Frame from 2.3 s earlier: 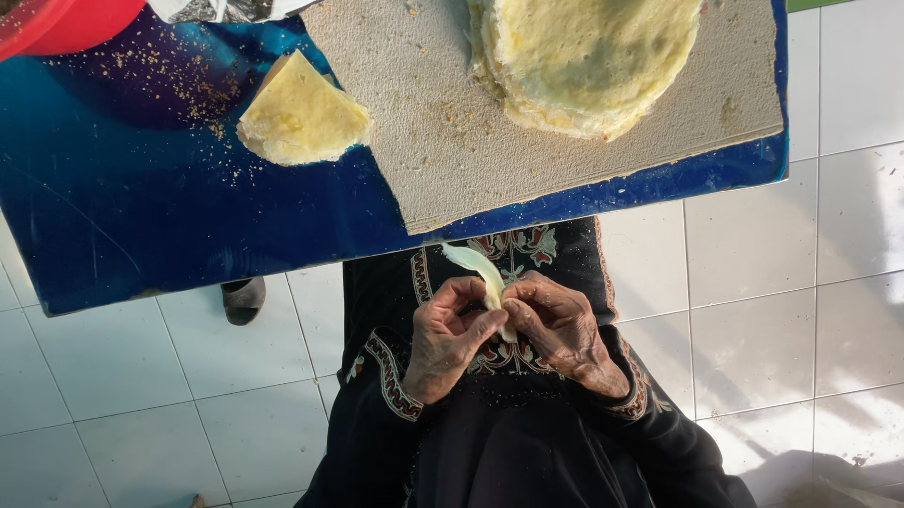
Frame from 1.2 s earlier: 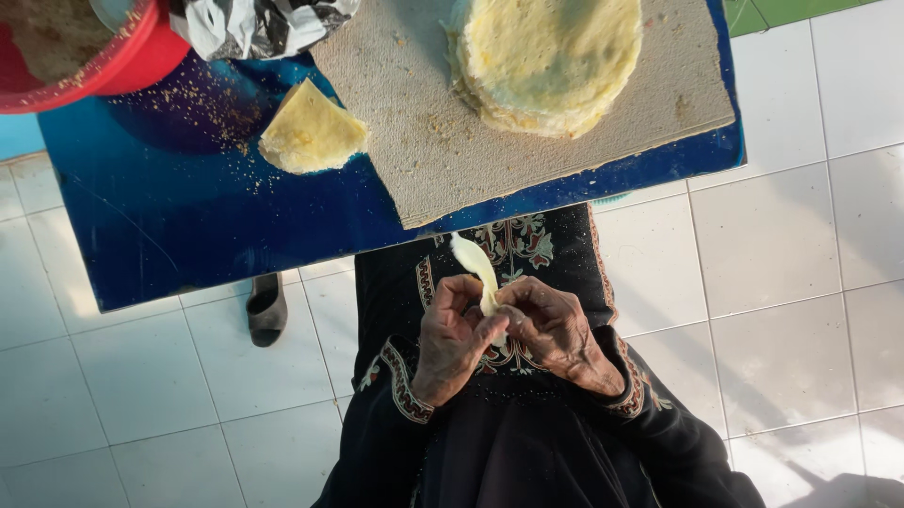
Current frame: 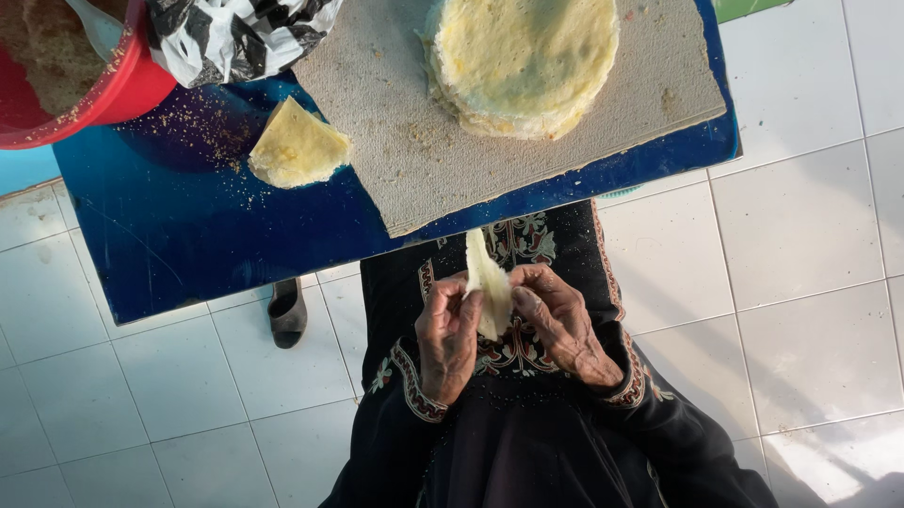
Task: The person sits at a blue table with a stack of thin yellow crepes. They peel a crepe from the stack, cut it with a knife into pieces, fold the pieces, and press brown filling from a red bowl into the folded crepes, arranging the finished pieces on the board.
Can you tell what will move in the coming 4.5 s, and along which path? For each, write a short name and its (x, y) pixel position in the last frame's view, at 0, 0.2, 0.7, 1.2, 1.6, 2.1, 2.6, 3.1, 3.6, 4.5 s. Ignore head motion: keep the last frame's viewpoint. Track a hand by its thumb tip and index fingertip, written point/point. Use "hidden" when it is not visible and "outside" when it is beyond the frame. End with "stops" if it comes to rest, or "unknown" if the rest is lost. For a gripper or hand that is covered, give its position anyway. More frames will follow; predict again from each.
thin yellow crepe: (492, 285) (500, 280) (495, 279) (495, 281) (494, 296) (495, 292) (520, 289) outside (509, 1) (488, 32)
thin yellow crepe: (483, 285) (491, 280) (479, 282) (473, 285) (463, 302) (449, 298) (402, 291) (396, 291) (400, 297) (463, 275)
left hand: (477, 297)/(474, 287) (484, 301)/(480, 295) (476, 288)/(470, 279) (469, 293)/(454, 275) (457, 291)/(458, 292) (430, 287)/(435, 287) (355, 289)/(359, 288) (352, 279)/(356, 269) (361, 285)/(367, 276) (410, 273)/(419, 252)
right hand: (519, 293)/(507, 283) (517, 293)/(504, 284) (515, 296)/(503, 276) (502, 301)/(490, 289) (510, 290)/(502, 291) (517, 282)/(499, 282) (578, 274)/(566, 272) (758, 32)/outside (517, 98)/(496, 43) (509, 252)/(495, 245)

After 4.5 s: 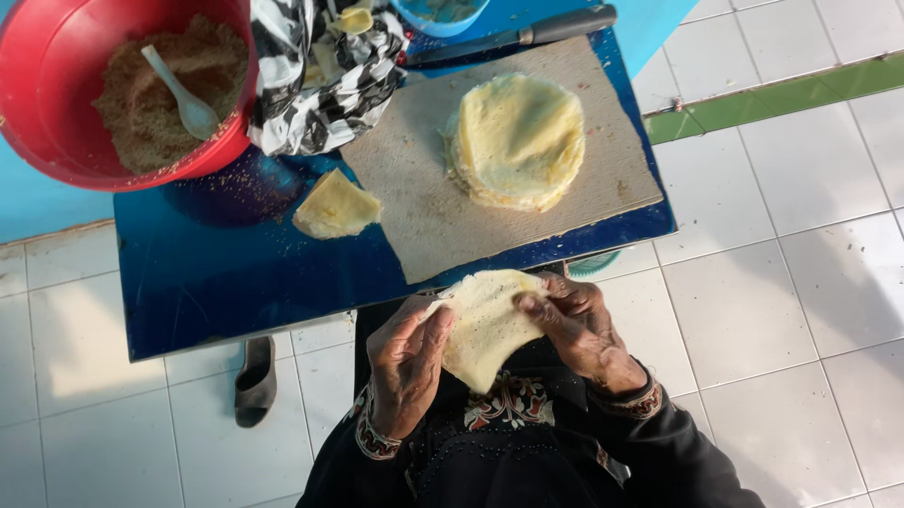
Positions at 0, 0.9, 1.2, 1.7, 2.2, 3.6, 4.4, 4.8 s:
thin yellow crepe: (487, 323) (521, 135) (513, 138) (505, 138) hidden hidden hidden hidden
stack of round yellow crepes: (516, 144) (516, 144) (516, 144) (516, 144) (512, 140) (469, 154) (475, 154) (457, 185)
left hand: (446, 317)/(452, 301) (476, 134)/(463, 106) (468, 127)/(461, 86) (479, 143)/(448, 114) (480, 142)/(460, 109) (440, 158)/(407, 95) (456, 157)/(409, 82) (406, 214)/(459, 182)
right hand: (525, 304)/(510, 300) (559, 96)/(561, 85) (548, 95)/(556, 82) (515, 119)/(542, 87) (512, 122)/(530, 85) (488, 133)/(492, 85) (492, 152)/(489, 125) (486, 234)/(449, 201)

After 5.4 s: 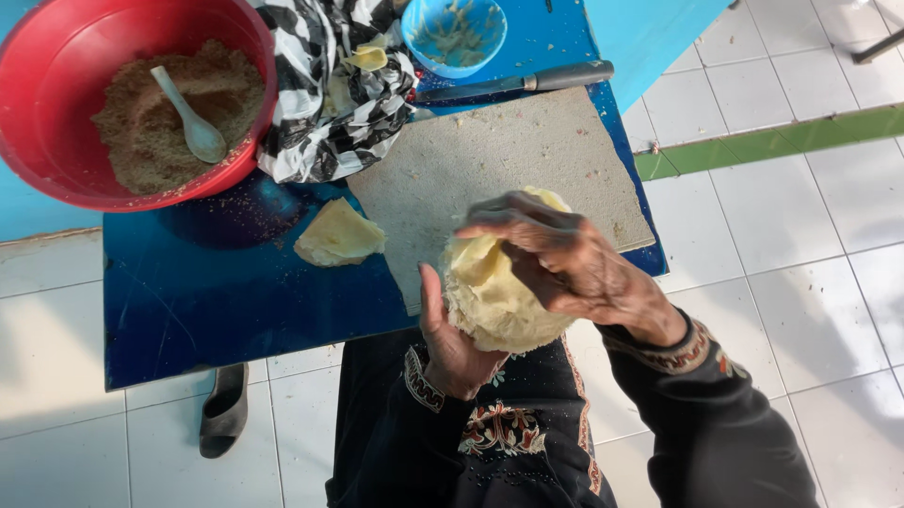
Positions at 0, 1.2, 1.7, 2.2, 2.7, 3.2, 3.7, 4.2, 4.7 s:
stack of round yellow crepes: (511, 274) (545, 305) (541, 296) (537, 281) (537, 278) (537, 280) (537, 282) (540, 288) (540, 291)
left hand: (419, 265)/(501, 238) (462, 287)/(524, 270) (458, 286)/(523, 267) (463, 287)/(527, 264) (496, 297)/(539, 273) (506, 303)/(541, 282) (504, 303)/(541, 280) (501, 309)/(538, 287) (504, 299)/(539, 286)
right hand: (519, 271)/(472, 242) (534, 251)/(534, 224) (556, 299)/(529, 277) (527, 346)/(541, 310) (536, 336)/(543, 300) (540, 335)/(547, 306) (561, 314)/(568, 297) (545, 343)/(549, 319) (549, 328)/(557, 302)

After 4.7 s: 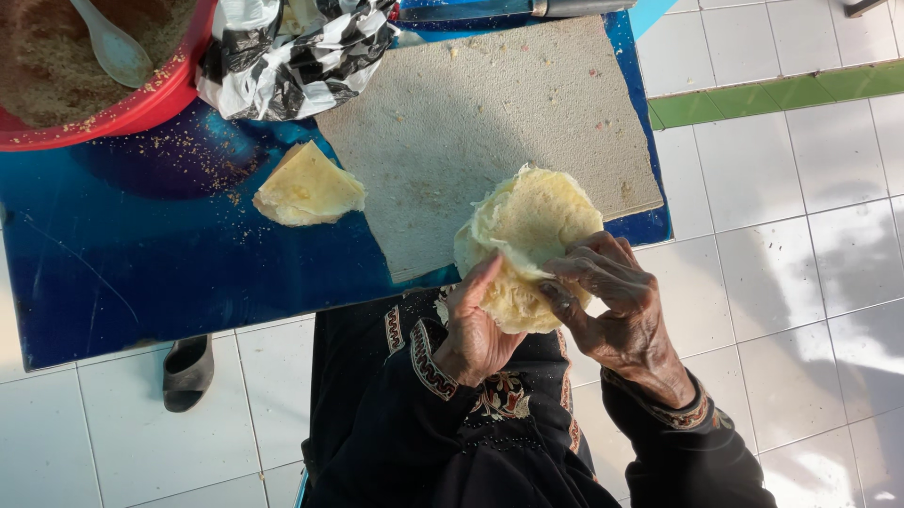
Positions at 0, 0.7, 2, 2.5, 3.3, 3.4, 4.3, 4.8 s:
stack of round yellow crepes: (530, 250) (530, 251) (533, 251) (538, 256) (570, 283) (567, 277) (501, 140) (500, 139)
left hand: (490, 259)/(527, 244) (505, 279)/(528, 257) (481, 249)/(528, 231) (489, 273)/(525, 254) (527, 288)/(522, 249) (520, 276)/(527, 246) (441, 137)/(415, 58) (469, 161)/(464, 101)
right hand: (540, 291)/(550, 264) (556, 274)/(555, 259) (532, 319)/(521, 286) (539, 287)/(518, 270) (599, 298)/(597, 245) (607, 292)/(594, 233) (521, 109)/(550, 56) (504, 148)/(500, 98)

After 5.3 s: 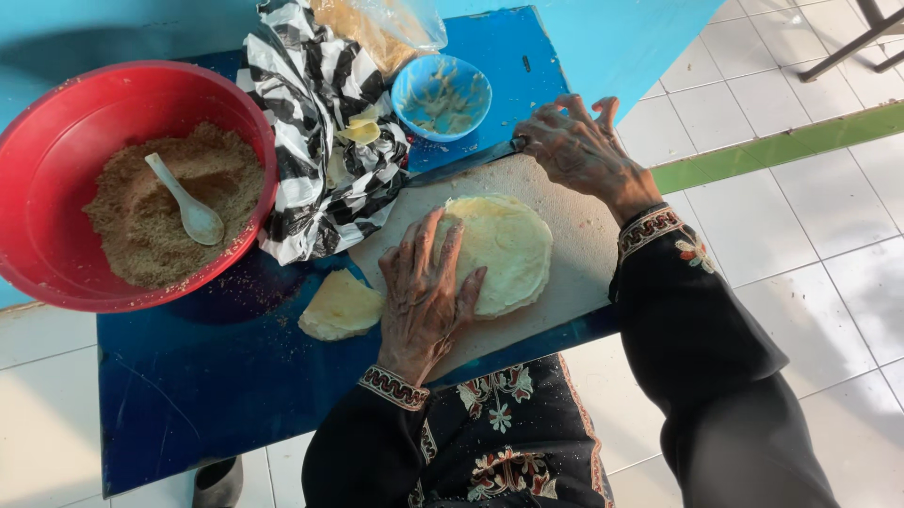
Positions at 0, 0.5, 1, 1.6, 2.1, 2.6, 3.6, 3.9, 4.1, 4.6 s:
knife with dark handle: (497, 151) (565, 240) (514, 296) (486, 308) (490, 304) (486, 305) (495, 282) (500, 289) (502, 287) (509, 301)
left hand: (480, 275)/(456, 223) (482, 273)/(444, 218) (476, 280)/(436, 219) (398, 281)/(371, 275) (441, 292)/(440, 250) (387, 275)/(365, 258) (463, 275)/(451, 230) (468, 279)/(454, 235) (469, 278)/(451, 233) (472, 280)/(456, 238)
right hand: (528, 149)/(510, 127) (593, 288)/(585, 252) (539, 347)/(536, 298) (506, 381)/(507, 318) (511, 367)/(512, 307) (508, 374)/(509, 309) (510, 338)/(507, 283) (517, 345)/(512, 291) (521, 347)/(516, 294) (537, 363)/(527, 305)

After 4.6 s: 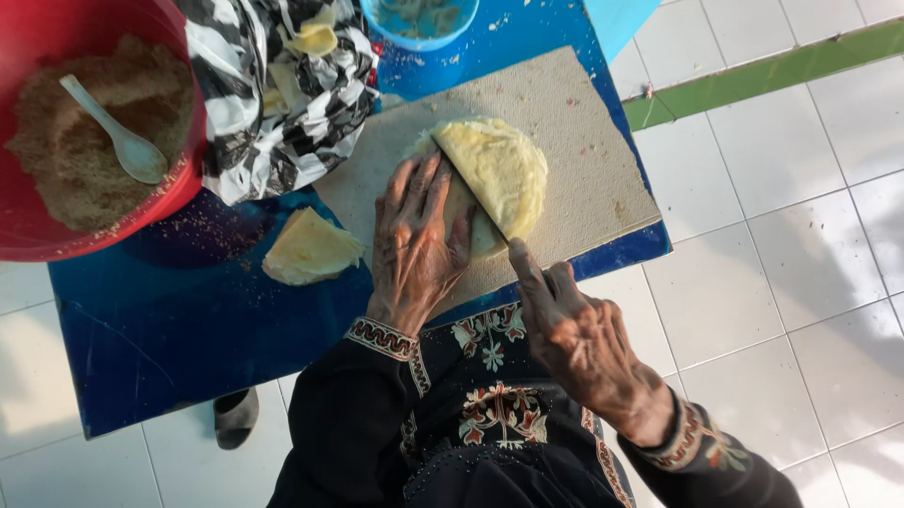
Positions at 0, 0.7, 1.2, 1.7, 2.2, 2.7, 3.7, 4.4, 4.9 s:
knife with dark handle: (503, 234) (506, 239) (516, 253) (529, 276) (548, 298) (576, 343) (534, 246) (507, 226) (511, 236)
left hand: (463, 212)/(444, 165) (467, 219)/(438, 160) (476, 220)/(443, 154) (473, 220)/(443, 163) (472, 220)/(445, 166) (476, 216)/(447, 160) (479, 217)/(447, 155) stops
right hand: (532, 300)/(522, 239) (534, 301)/(525, 245) (551, 317)/(540, 267) (558, 334)/(548, 278) (569, 355)/(566, 302) (598, 396)/(594, 347) (559, 301)/(558, 251) (523, 279)/(520, 226) (536, 290)/(527, 236)

